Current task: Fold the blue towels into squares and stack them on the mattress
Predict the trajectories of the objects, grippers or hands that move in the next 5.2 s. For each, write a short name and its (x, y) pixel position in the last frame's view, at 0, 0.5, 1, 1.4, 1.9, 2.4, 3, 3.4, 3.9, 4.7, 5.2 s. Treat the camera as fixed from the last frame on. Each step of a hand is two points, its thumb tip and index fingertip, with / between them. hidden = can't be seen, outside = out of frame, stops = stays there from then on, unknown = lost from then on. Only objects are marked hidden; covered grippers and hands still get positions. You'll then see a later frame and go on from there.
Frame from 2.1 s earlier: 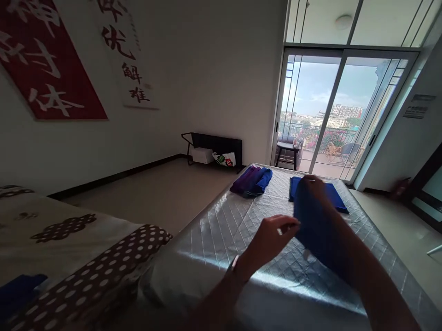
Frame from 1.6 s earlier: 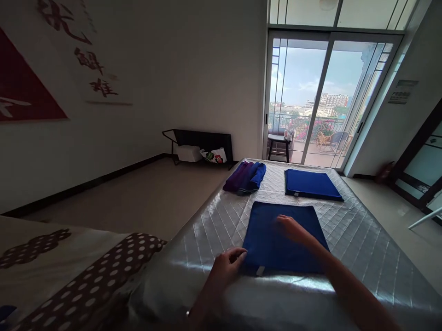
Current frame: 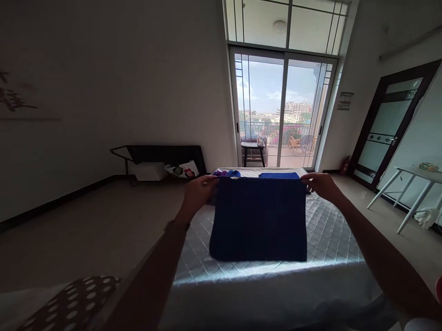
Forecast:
blue towel: (260, 219) (257, 223) (256, 233) stops
left hand: (220, 179)/(219, 179) (220, 234)/(218, 240) (213, 255)/(216, 256) (257, 241)/(260, 239) (248, 246)/(247, 235) (275, 235)/(270, 225) (287, 230)/(284, 217) (289, 228)/(288, 220) (254, 235)/(255, 225) (269, 221)/(269, 213) (239, 217)/(236, 210)
right hand: (300, 178)/(298, 180) (294, 232)/(291, 236) (300, 253)/(291, 255) (286, 235)/(281, 229) (282, 239)/(282, 227) (237, 281)/(240, 269) (253, 270)/(255, 263) (257, 268)/(258, 262) (275, 242)/(270, 240) (275, 212)/(276, 204) (274, 211)/(277, 204)

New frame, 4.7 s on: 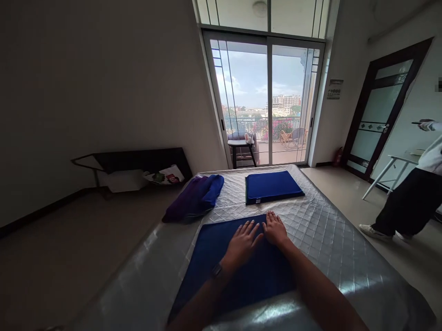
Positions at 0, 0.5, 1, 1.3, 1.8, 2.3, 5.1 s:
left hand: (257, 237)/(257, 225) (222, 233)/(219, 223) (219, 232)/(212, 223) (219, 229)/(209, 222) (255, 236)/(257, 225) (218, 239)/(208, 229) (135, 318)/(162, 292)
right hand: (264, 223)/(266, 212) (263, 221)/(267, 212) (262, 222)/(266, 212) (263, 223)/(266, 213) (263, 224)/(266, 213) (264, 223)/(267, 213) (303, 279)/(292, 269)

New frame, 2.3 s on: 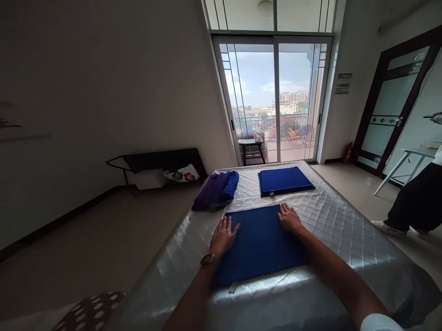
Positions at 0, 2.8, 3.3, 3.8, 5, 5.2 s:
blue towel: (258, 241) (263, 243) (291, 265) (286, 190) (283, 178) (283, 178)
left hand: (238, 225)/(229, 217) (190, 272)/(205, 257) unknown
right hand: (277, 212)/(280, 203) (316, 248)/(307, 240) (393, 236)/(377, 220) (325, 156)/(321, 159) (308, 186)/(306, 186) (309, 186)/(306, 186)

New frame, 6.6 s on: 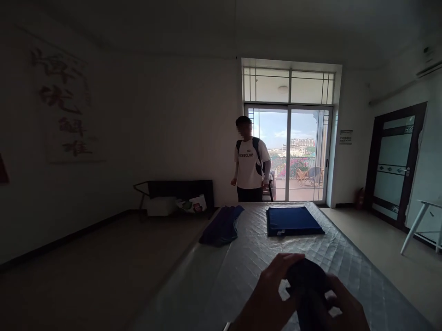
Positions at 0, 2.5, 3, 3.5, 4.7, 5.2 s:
blue towel: (309, 290) outside (270, 283) outside outside outside
left hand: (299, 292)/(305, 258) (169, 236)/(160, 238) unknown
right hand: (309, 288)/(308, 279) (419, 244)/(404, 238) (423, 240)/(413, 238) (398, 256)/(392, 258) outside outside

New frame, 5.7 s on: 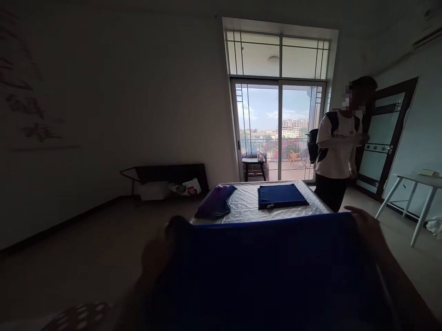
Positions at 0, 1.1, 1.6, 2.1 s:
blue towel: (271, 274) (255, 252) stops
left hand: (177, 224)/(176, 225) (217, 225)/(218, 225) (219, 224)/(218, 222) (194, 276)/(203, 263)
right hand: (350, 209)/(343, 207) (305, 212)/(302, 211) (297, 214)/(296, 211) (314, 249)/(314, 238)

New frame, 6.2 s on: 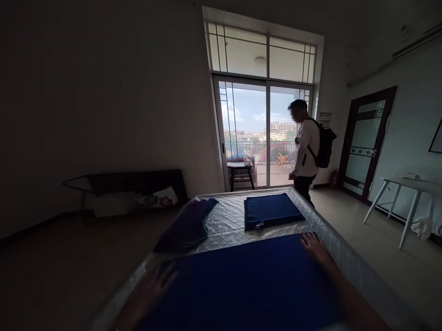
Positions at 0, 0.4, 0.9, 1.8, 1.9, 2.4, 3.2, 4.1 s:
left hand: (173, 285)/(177, 273) (198, 266)/(201, 257) (212, 264)/(211, 252) (184, 273)/(174, 262) (184, 272)/(174, 262) (179, 268)/(171, 259) outside/(175, 304) (333, 303)/(334, 300)
right hand: (302, 239)/(302, 231) (301, 239)/(301, 231) (301, 239)/(301, 231) (258, 258)/(258, 246) (279, 250)/(279, 239) (309, 241)/(307, 231) (256, 304)/(258, 279) (305, 229)/(303, 227)

